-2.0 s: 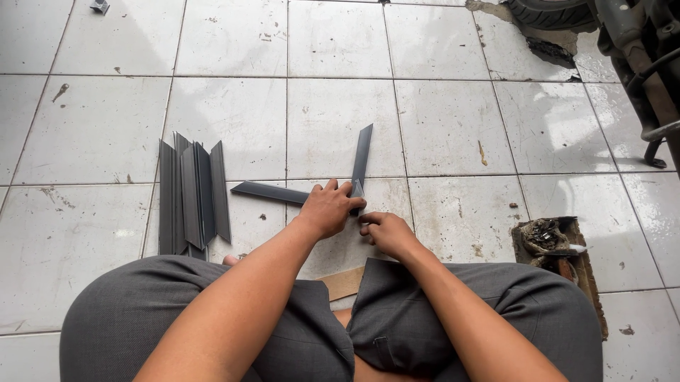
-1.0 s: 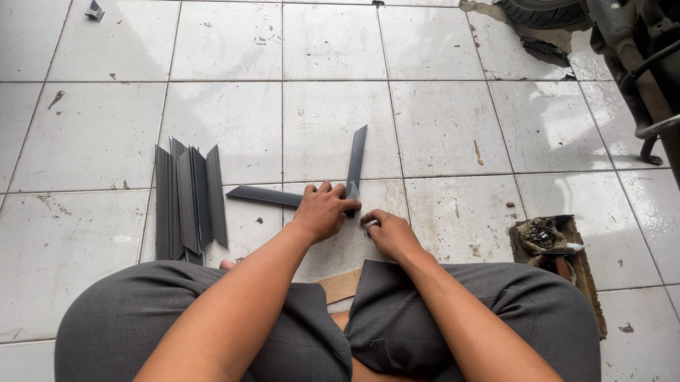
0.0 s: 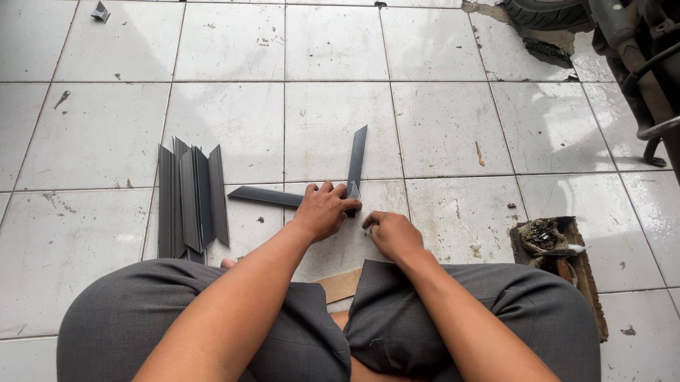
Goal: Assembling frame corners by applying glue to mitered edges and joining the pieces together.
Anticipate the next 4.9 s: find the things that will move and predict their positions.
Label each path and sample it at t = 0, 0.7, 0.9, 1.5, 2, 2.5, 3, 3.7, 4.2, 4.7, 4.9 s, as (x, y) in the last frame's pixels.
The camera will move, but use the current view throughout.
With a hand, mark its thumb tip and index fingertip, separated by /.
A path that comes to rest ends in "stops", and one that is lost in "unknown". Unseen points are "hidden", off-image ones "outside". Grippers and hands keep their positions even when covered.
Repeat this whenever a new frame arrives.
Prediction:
small white glue bottle: (575, 248) (575, 248) (575, 248) (601, 247) (572, 184) (403, 196) (387, 209) (392, 213) (388, 214) (381, 217) (374, 221)
right hand: (379, 227)/(366, 228) (579, 211)/(569, 201) (610, 247)/(611, 236) (582, 245)/(584, 237) (593, 166)/(597, 170) (409, 168)/(401, 184) (401, 181)/(401, 193) (411, 182)/(411, 199) (385, 202)/(393, 194) (371, 227)/(376, 221) (371, 234)/(372, 221)

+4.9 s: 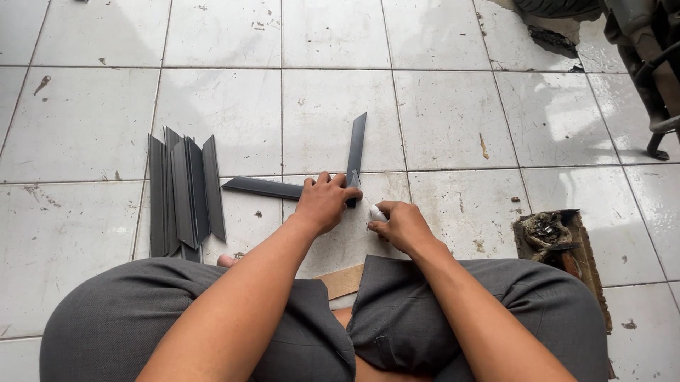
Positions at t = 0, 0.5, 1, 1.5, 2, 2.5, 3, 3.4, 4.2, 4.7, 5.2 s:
small white glue bottle: (378, 214) (370, 218) (369, 219) (368, 218) (367, 218) (368, 218) (368, 218) (368, 218) (367, 219) (401, 197) (405, 193)
right hand: (375, 227)/(376, 215) (369, 232)/(382, 228) (369, 232)/(382, 227) (367, 230)/(380, 228) (368, 229)/(380, 227) (366, 228)/(380, 227) (365, 226)/(380, 227) (366, 227)/(380, 227) (366, 227)/(379, 227) (397, 208)/(399, 193) (401, 203)/(406, 187)

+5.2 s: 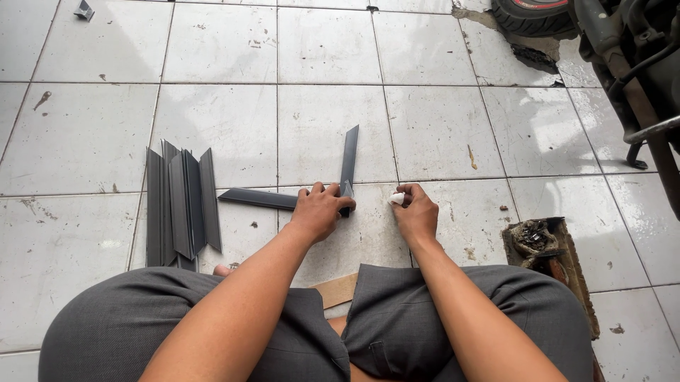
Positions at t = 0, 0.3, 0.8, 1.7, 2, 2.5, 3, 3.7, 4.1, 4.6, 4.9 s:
dark gray L-shaped frame corner: (346, 196) (346, 196) (346, 196) (346, 196) (346, 196) (346, 196) (348, 208) (353, 212) (353, 207) (358, 183) (358, 187)
left hand: (335, 212)/(350, 205) (336, 212)/(350, 204) (335, 211)/(349, 204) (337, 213)/(350, 205) (337, 213)/(351, 205) (343, 217)/(353, 217) (338, 223)/(330, 197) (372, 226)/(348, 226) (341, 193)/(320, 213) (350, 168)/(342, 168) (351, 170)/(346, 170)
right hand: (394, 208)/(399, 193) (394, 207)/(399, 191) (418, 206)/(417, 183) (361, 231)/(359, 224) (363, 218)/(366, 221) (373, 208)/(371, 228) (377, 204)/(374, 226) (355, 193)/(356, 197) (360, 192)/(360, 202) (372, 175)/(368, 179) (370, 181)/(373, 186)

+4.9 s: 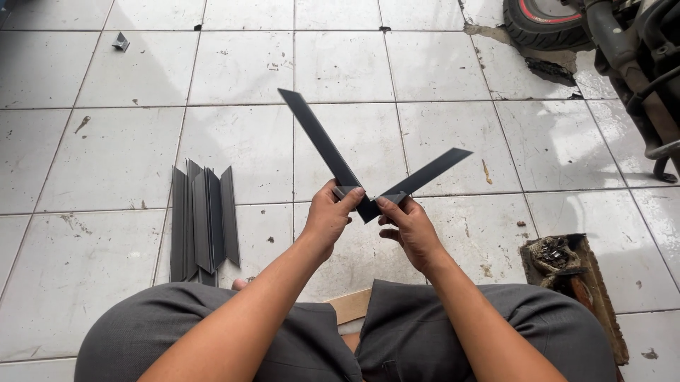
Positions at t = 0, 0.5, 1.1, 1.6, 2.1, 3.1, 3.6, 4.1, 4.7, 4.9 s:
dark gray L-shaped frame corner: (368, 210) (362, 217) (357, 217) (343, 216) (348, 222) (352, 222) stops
small white glue bottle: (409, 218) (409, 218) (409, 218) (409, 218) (413, 215) (389, 227) (387, 225) stops
left hand: (361, 192)/(357, 191) (346, 195)/(313, 164) (360, 232)/(355, 174) (343, 225)/(343, 197) (341, 227)/(353, 200) (344, 225)/(360, 203) stops
right hand: (380, 202)/(383, 207) (374, 206)/(375, 212) (365, 215)/(367, 207) (401, 229)/(389, 207) (407, 231)/(425, 203) (383, 239)/(380, 229) (381, 235)/(381, 228) stops

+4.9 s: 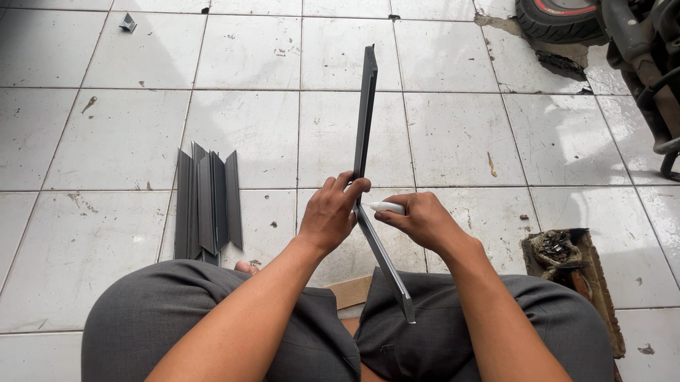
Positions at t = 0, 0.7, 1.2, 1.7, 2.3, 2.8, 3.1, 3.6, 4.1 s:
small white glue bottle: (389, 207) (389, 207) (409, 196) (406, 201) stops
right hand: (383, 217)/(381, 212) (383, 217)/(381, 211) (403, 204)/(405, 194) (404, 211)/(405, 202) stops

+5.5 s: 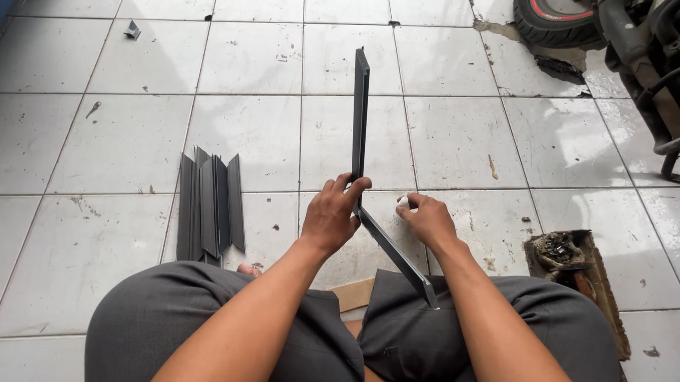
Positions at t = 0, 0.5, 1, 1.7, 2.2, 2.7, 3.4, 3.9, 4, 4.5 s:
dark gray L-shaped frame corner: (358, 208) (356, 205) (371, 193) stops
left hand: (351, 213)/(368, 183) (354, 214)/(364, 184) (375, 211)/(361, 179) (370, 217)/(360, 178) (371, 214)/(362, 178) (381, 216)/(360, 179) stops

